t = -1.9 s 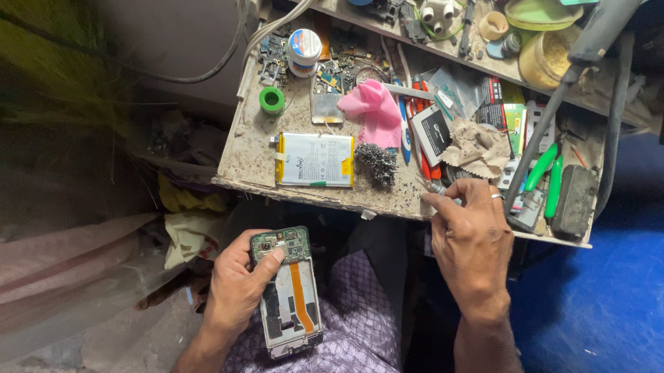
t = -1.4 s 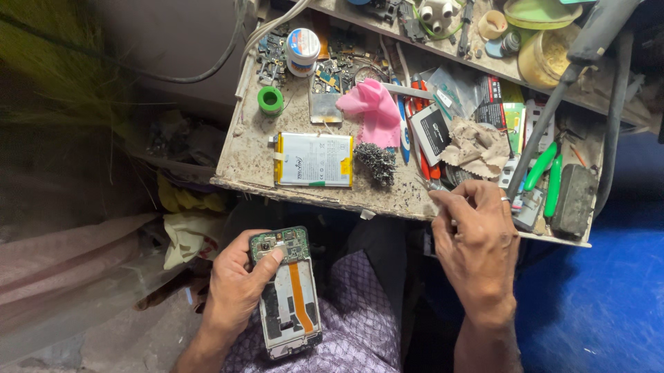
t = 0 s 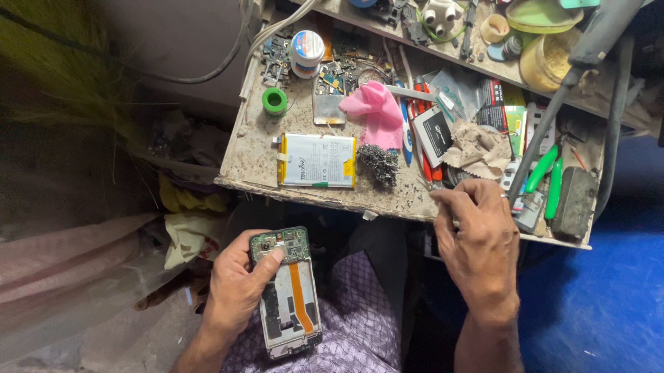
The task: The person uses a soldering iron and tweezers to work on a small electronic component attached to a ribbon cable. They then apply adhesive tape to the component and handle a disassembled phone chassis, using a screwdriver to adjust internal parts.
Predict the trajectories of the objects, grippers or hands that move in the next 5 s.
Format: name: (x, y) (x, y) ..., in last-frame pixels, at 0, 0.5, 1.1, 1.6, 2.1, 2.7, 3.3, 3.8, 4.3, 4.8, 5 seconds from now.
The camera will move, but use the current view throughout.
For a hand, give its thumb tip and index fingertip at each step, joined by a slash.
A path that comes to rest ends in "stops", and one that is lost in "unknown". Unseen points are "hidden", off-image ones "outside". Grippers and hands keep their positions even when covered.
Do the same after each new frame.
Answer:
disassembled phone chassis: (287, 292) (285, 293) (294, 289) (296, 287) (311, 294) (311, 301) (310, 304) (304, 309) (300, 304) (306, 299) (305, 300)
small gray screwdriver: (437, 189) (437, 189) (437, 189) (437, 189) (437, 189) (437, 189) (437, 189) (437, 189) (462, 197) (353, 268) (347, 272)
left hand: (278, 252)/(281, 242) (278, 253)/(280, 242) (287, 250)/(289, 241) (291, 250)/(289, 227) (303, 261)/(304, 229) (307, 262)/(319, 256) (302, 256)/(315, 256) (298, 255)/(308, 254) (290, 255)/(301, 253) (294, 252)/(308, 250) (294, 251)/(307, 248)
right hand: (441, 206)/(438, 192) (414, 206)/(416, 196) (419, 195)/(436, 195) (423, 202)/(434, 202) (354, 253)/(359, 243) (320, 264)/(322, 254) (315, 267)/(321, 249) (446, 209)/(460, 197) (457, 197)/(474, 191) (359, 269)/(357, 251) (352, 273)/(349, 255)

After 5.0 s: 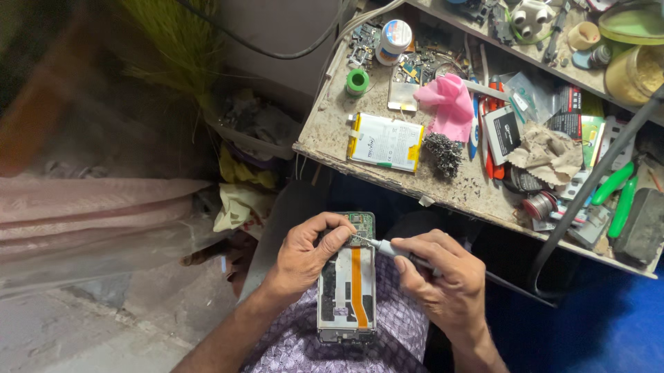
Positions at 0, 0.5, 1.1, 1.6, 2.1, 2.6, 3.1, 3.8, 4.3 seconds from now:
disassembled phone chassis: (347, 278) (347, 275) (346, 274) (345, 273) (345, 271) (338, 259) (337, 260) (339, 262) (331, 249)
small gray screwdriver: (400, 253) (396, 250) (393, 251) (393, 251) (391, 250) (383, 244) (381, 246) (370, 253) (355, 246)
left hand: (344, 230)/(354, 231) (342, 231)/(353, 232) (342, 231)/(350, 230) (341, 230)/(350, 229) (341, 229)/(350, 227) (342, 235)/(325, 187) (340, 234)/(313, 186) (341, 237)/(309, 187) (335, 237)/(307, 193)
right hand: (398, 259)/(398, 242) (395, 259)/(394, 241) (394, 259)/(391, 242) (393, 259)/(391, 243) (392, 258)/(389, 242) (384, 252)/(385, 233) (382, 253)/(385, 234) (368, 261)/(369, 240) (352, 259)/(362, 240)

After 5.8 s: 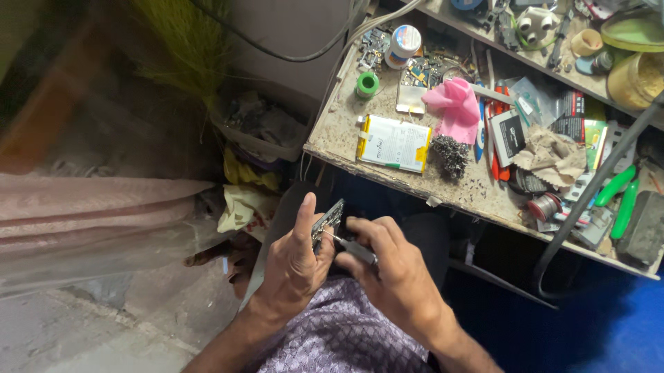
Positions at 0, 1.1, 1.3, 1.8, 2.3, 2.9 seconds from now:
disassembled phone chassis: (328, 230) (327, 231) (326, 230) (323, 230) (320, 243) (334, 255)
small gray screwdriver: (358, 251) (350, 248) (343, 245) (353, 253) (368, 244) (367, 238)
left hand: (331, 233)/(309, 199) (330, 236)/(308, 198) (329, 236)/(307, 198) (327, 234)/(305, 199) (318, 230)/(276, 183) (326, 232)/(289, 179)
right hand: (342, 257)/(353, 225) (340, 252)/(349, 226) (340, 254)/(348, 231) (338, 255)/(346, 228) (351, 250)/(363, 228) (356, 238)/(351, 223)

